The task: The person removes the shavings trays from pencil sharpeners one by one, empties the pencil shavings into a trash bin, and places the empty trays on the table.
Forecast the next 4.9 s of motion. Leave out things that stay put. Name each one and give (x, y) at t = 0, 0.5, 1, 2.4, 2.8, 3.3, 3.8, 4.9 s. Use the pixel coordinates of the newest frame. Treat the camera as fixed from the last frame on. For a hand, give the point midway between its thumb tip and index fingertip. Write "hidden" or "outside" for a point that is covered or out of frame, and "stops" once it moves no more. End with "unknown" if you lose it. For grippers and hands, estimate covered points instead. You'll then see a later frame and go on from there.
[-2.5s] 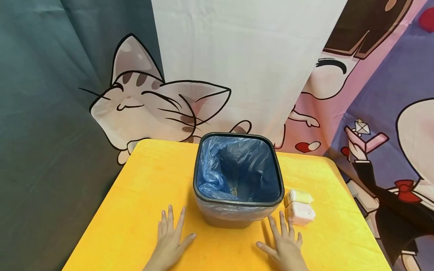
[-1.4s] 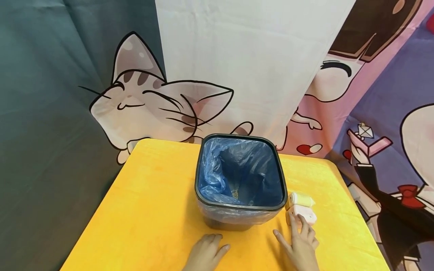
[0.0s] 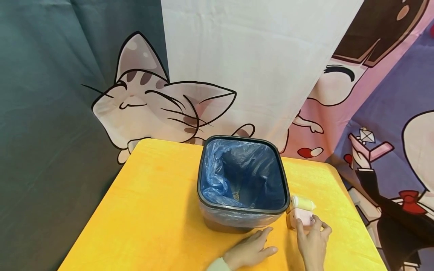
left hand: (276, 239) (279, 228) (290, 237) (292, 221) (290, 224) (290, 226) (291, 229) (287, 221)

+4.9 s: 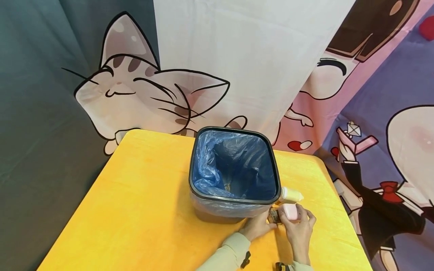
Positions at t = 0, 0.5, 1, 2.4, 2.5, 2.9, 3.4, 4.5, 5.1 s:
clear plastic shavings tray: (275, 216) (274, 216) (272, 216) (270, 227) (268, 228) (264, 236) (262, 239) (239, 240) (224, 238)
left hand: (277, 212) (275, 213) (273, 215) (268, 229) (266, 232) (262, 239) (259, 241) (236, 240) (220, 241)
right hand: (290, 210) (290, 211) (290, 211) (299, 201) (299, 198) (300, 194) (293, 183) (273, 176) (275, 174)

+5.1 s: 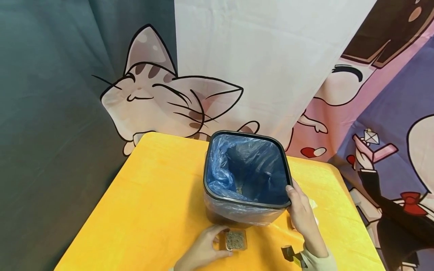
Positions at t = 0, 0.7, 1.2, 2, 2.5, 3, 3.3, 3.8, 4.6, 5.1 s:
clear plastic shavings tray: (235, 240) (223, 232) (217, 231) (211, 230) (208, 230) (199, 226) (193, 220) (187, 218) (184, 213) (183, 211)
left hand: (231, 243) (218, 235) (213, 234) (205, 233) (203, 233) (194, 228) (187, 222) (181, 219) (178, 215) (178, 212)

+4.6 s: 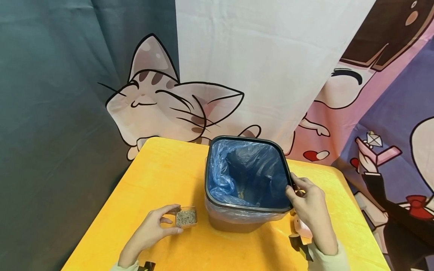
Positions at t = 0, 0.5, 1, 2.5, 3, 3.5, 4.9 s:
clear plastic shavings tray: (186, 217) (186, 214) (187, 214) (182, 208) (182, 202) (182, 193) (190, 169)
left hand: (180, 218) (180, 216) (181, 215) (176, 209) (175, 203) (176, 195) (183, 171)

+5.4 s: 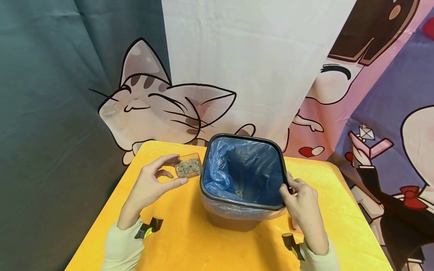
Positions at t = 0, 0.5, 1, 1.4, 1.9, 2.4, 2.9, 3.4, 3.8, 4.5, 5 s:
clear plastic shavings tray: (188, 166) (200, 164) (215, 162) (222, 164) (229, 168) (236, 170) (237, 170) (236, 166) (237, 165) (238, 166) (241, 167)
left hand: (181, 168) (193, 166) (209, 164) (216, 167) (224, 171) (232, 172) (237, 172) (236, 172) (236, 174) (241, 176) (247, 178)

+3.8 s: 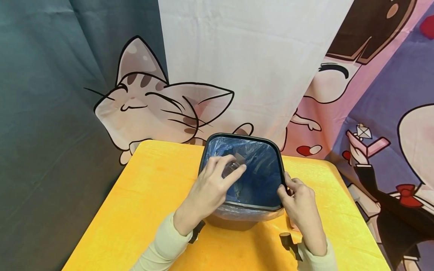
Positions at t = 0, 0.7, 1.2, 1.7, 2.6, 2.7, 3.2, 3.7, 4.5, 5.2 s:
clear plastic shavings tray: (235, 165) (236, 166) (239, 167) (241, 169) (242, 170) (242, 170) (242, 173) (240, 173) (229, 169) (220, 164)
left hand: (234, 174) (239, 176) (245, 178) (246, 180) (241, 176) (240, 175) (239, 176) (236, 174) (224, 171) (213, 168)

